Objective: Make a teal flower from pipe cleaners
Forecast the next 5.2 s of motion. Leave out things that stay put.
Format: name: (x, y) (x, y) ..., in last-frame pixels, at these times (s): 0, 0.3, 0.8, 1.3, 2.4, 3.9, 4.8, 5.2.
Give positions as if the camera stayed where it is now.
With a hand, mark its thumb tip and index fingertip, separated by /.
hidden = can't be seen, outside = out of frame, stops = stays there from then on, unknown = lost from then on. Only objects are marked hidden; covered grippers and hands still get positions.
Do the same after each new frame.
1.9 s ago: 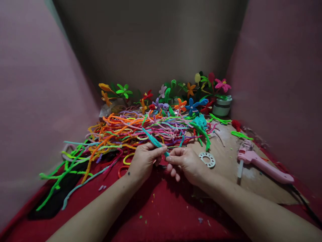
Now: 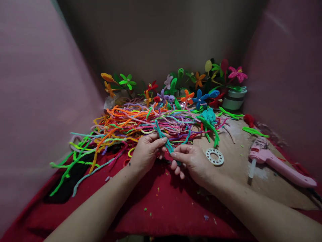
teal pipe cleaner petal: (166, 141) (164, 145) (165, 146) (164, 146) (165, 141) (170, 144) stops
left hand: (168, 138)/(170, 137) (165, 133)/(168, 134) (171, 141)/(170, 143) (161, 131)/(163, 131) (169, 139)/(166, 143) (174, 145)/(170, 149) (173, 146)/(173, 145) (170, 145)/(174, 144)

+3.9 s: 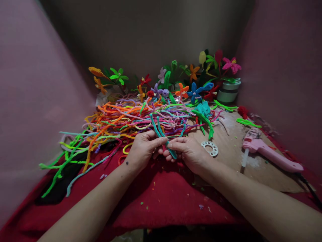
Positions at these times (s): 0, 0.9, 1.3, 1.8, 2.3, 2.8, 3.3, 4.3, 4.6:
teal pipe cleaner petal: (164, 138) (165, 137) (166, 139) (166, 140) (164, 145) (165, 146) (162, 141) (172, 140) (168, 144)
left hand: (168, 139)/(164, 143) (167, 140)/(167, 139) (164, 140)/(168, 138) (163, 142)/(169, 140) (165, 151)/(165, 153) (164, 146)/(160, 147) (166, 149)/(164, 152) (163, 149)/(166, 151) (162, 148)/(155, 157)
right hand: (167, 146)/(165, 149) (168, 143)/(170, 147) (168, 144)/(169, 147) (169, 144)/(171, 147) (169, 150)/(169, 156) (172, 149)/(167, 152) (169, 151)/(167, 157) (169, 149)/(170, 157) (177, 133)/(174, 128)

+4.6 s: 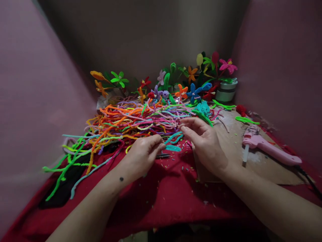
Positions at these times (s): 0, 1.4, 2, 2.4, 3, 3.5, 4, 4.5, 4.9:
teal pipe cleaner petal: (172, 143) (170, 148) (171, 145) (169, 146) (168, 147) (169, 148) (177, 138) (172, 142) (172, 143)
left hand: (166, 146)/(159, 155) (167, 139)/(165, 145) (171, 140)/(169, 141) (169, 139)/(168, 145) (169, 139)/(166, 144) (171, 142)/(169, 149) (176, 144)/(173, 142) (173, 152)/(171, 140) (173, 153)/(172, 141)
right hand: (180, 131)/(177, 126) (169, 152)/(172, 160) (168, 150)/(166, 158) (168, 147)/(166, 158) (169, 145)/(166, 154) (168, 153)/(172, 156) (172, 142)/(178, 145) (169, 146)/(174, 149) (169, 146)/(169, 147)

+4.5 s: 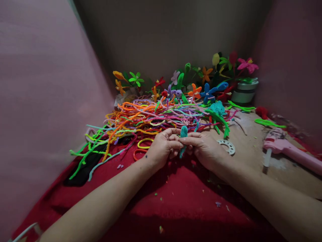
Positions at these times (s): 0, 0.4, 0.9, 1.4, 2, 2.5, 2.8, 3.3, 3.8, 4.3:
teal pipe cleaner petal: (184, 136) (183, 138) (192, 134) (190, 138) (188, 139) (187, 138) (189, 134) (189, 136) stops
left hand: (185, 146)/(183, 135) (184, 148)/(183, 136) (186, 146)/(193, 145) (187, 144)/(192, 142) (183, 145)/(186, 147) (185, 151)/(185, 153) (186, 144)/(189, 138) (189, 141)/(184, 138) (188, 143)/(188, 135) (185, 147)/(186, 147)
right hand: (181, 139)/(185, 143) (181, 140)/(180, 142) (189, 129)/(191, 131) (187, 133)/(187, 138) (185, 139)/(189, 144) (183, 140)/(188, 148) (185, 137)/(187, 140) (184, 138)/(186, 141) (187, 132)/(188, 134) (187, 130)/(190, 133)

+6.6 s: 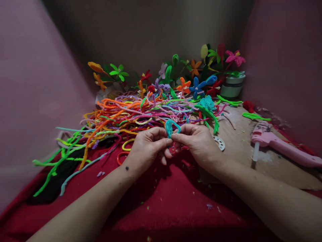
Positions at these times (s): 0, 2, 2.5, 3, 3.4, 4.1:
teal pipe cleaner petal: (171, 128) (180, 128) (175, 132) (171, 135) (168, 137) (169, 141)
left hand: (176, 140)/(173, 139) (171, 147)/(168, 141) unknown
right hand: (171, 134)/(175, 138) (174, 130)/(177, 135) (172, 131)/(178, 139) (169, 134)/(170, 139) (166, 140)/(167, 147) (165, 145)/(169, 153)

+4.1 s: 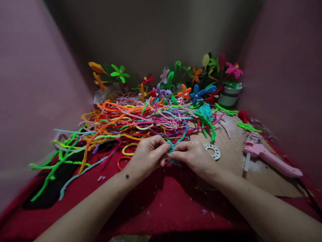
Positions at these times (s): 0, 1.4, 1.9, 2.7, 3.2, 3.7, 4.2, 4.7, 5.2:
teal pipe cleaner petal: (171, 151) (175, 143) (172, 150) (170, 154) (169, 151) (168, 147) (171, 140) stops
left hand: (172, 145)/(169, 154) (179, 156)/(175, 159) (171, 142)/(172, 142) (170, 146)/(168, 150) (170, 142)/(166, 149) (169, 141)/(164, 150) (172, 148)/(170, 150) (170, 149)/(170, 151) (172, 150)/(171, 140)
right hand: (167, 154)/(171, 161) (173, 145)/(179, 152) (168, 151)/(172, 157) (167, 157)/(173, 165) (167, 153)/(172, 161) (170, 152)/(171, 156) (172, 146)/(174, 145) (170, 147)/(175, 153) (169, 148)/(173, 153)

